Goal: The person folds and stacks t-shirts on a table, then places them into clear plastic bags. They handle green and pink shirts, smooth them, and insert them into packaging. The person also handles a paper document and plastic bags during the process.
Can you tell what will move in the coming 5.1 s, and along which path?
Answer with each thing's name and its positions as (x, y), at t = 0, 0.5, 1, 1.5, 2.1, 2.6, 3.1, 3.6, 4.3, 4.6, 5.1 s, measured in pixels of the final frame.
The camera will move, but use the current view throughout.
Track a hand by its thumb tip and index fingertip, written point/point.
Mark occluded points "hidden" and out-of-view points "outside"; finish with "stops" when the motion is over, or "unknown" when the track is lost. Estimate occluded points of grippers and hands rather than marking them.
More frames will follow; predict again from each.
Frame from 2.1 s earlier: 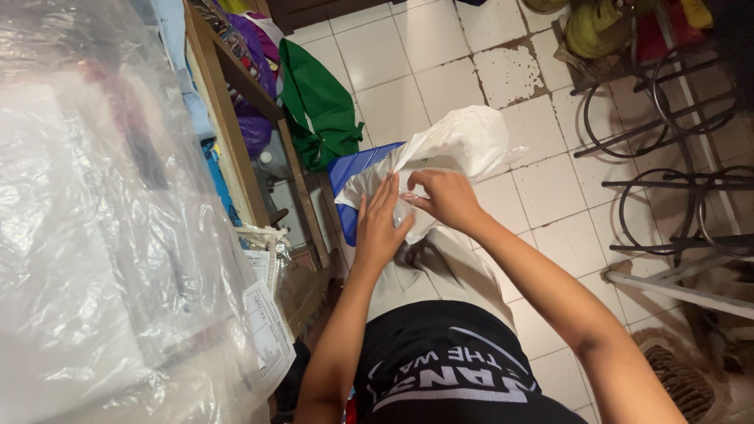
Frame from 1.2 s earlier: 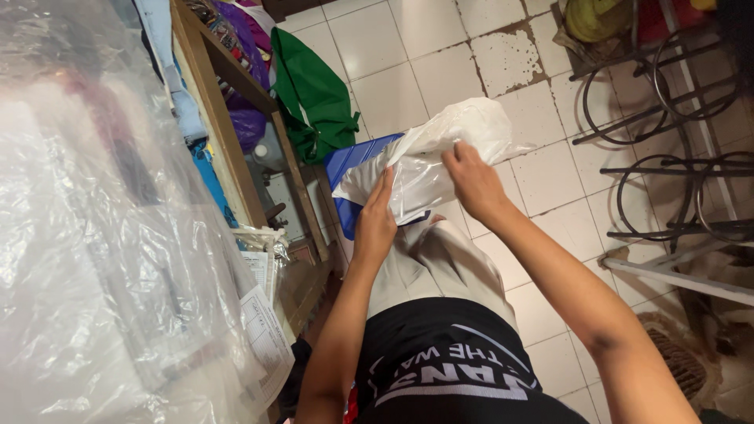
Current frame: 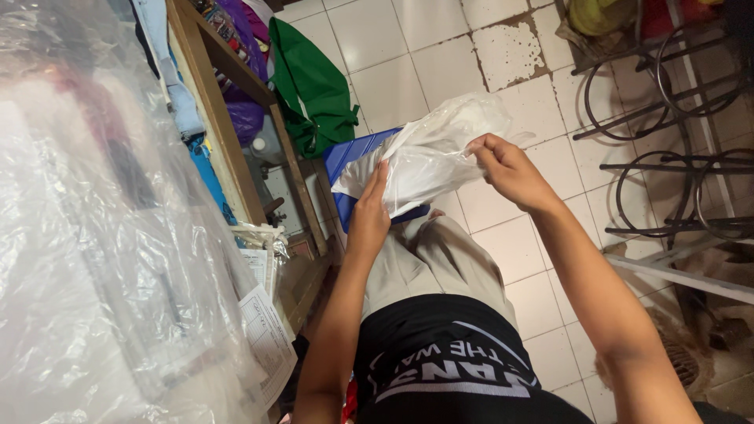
large white plastic bag: (424, 155) (425, 157) (425, 156) (429, 151) (424, 145) (345, 171) (343, 174) (357, 171) (342, 159) (339, 159) (348, 144)
stack of clear plastic bags: hidden hidden (402, 188) (421, 172) (440, 161) (438, 148) (441, 158) (442, 145) (444, 154) (452, 166) (459, 152)
left hand: (376, 204)/(383, 157) (420, 228)/(382, 162) (366, 192)/(377, 171) (378, 195)/(381, 155) (398, 115)/(416, 77) (422, 114)/(427, 100) (435, 125)/(429, 112) (433, 135)/(426, 109) (412, 154)/(409, 124) (412, 158)/(405, 128) (428, 174)/(406, 163)
right hand: (469, 150)/(465, 153) (434, 166)/(443, 151) (389, 207)/(406, 169) (451, 186)/(449, 143) (450, 187)/(438, 172) (426, 167)/(429, 148) (430, 166)/(424, 159) (439, 133)/(445, 137) (436, 143)/(436, 135) (449, 156)/(447, 159) (474, 151)/(472, 152)

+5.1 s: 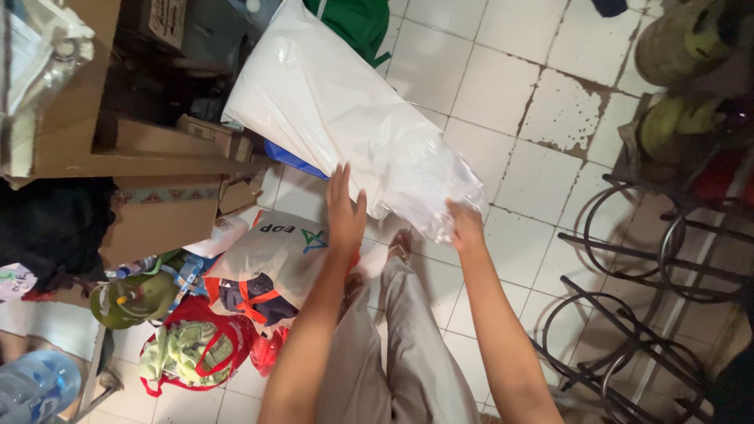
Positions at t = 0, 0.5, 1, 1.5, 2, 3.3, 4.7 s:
large white plastic bag: (330, 106) (302, 103) stops
stack of clear plastic bags: (434, 191) (436, 220) (422, 274) (352, 263) (383, 327) (430, 339) (416, 357)
single clear plastic bag: hidden hidden hidden hidden hidden (537, 415) outside
left hand: (363, 193)/(347, 166) (386, 229)/(406, 235) (400, 269)/(397, 250) (314, 293)/(311, 261) (348, 328)/(357, 313) (385, 338)/(391, 306) (384, 337)/(420, 325)
right hand: (448, 200)/(448, 199) (474, 268)/(480, 257) (464, 366)/(466, 339) outside/(467, 360) (460, 399)/(504, 332) (483, 416)/(494, 376) outside/(417, 411)

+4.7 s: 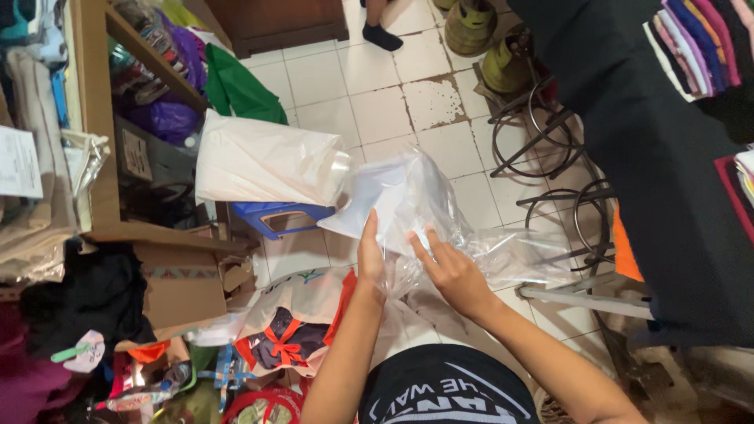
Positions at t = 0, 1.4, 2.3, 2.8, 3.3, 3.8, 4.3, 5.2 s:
stack of clear plastic bags: (398, 212) (557, 140) (542, 121) (422, 127) (403, 158) (383, 175) (364, 196) (373, 187)
single clear plastic bag: (495, 259) outside (740, 116) (719, 128) stops
left hand: (372, 211)/(395, 204) (529, 138)/(535, 136) (512, 141)/(519, 136) (441, 155)/(442, 147) (386, 157)/(349, 145) (377, 202)/(360, 193) (364, 210)/(345, 211) (362, 195)/(354, 198)
right hand: (437, 262)/(414, 232) outside outside (495, 205)/(520, 136) (421, 164)/(416, 162) (406, 171)/(400, 164) (374, 185)/(366, 180) (395, 180)/(400, 198)

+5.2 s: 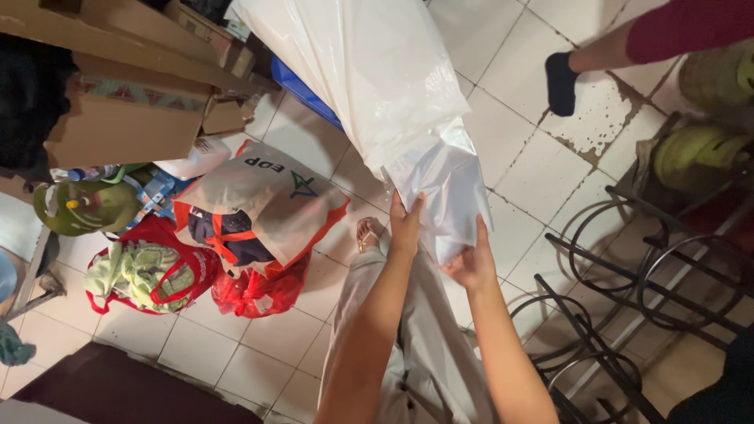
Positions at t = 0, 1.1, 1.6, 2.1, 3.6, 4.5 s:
large white plastic bag: (365, 65) (362, 61) (359, 60) (351, 55) (351, 55) hidden
stack of clear plastic bags: (442, 194) (424, 157) (441, 153) (431, 146) hidden hidden
left hand: (421, 195)/(410, 181) (402, 162)/(408, 132) (404, 178)/(409, 139) (385, 194)/(387, 155) outside outside
right hand: (474, 220)/(455, 227) (430, 161)/(444, 149) (428, 177)/(429, 168) (436, 176)/(444, 168) outside outside

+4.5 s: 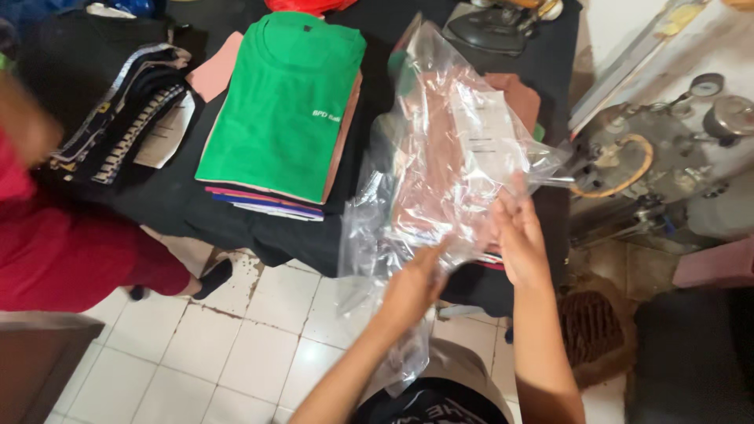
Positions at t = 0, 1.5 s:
single clear plastic bag: (436, 194) (419, 268)
left hand: (444, 274)/(444, 237) (324, 155)/(339, 142)
right hand: (494, 205)/(513, 172) (478, 273)/(557, 227)

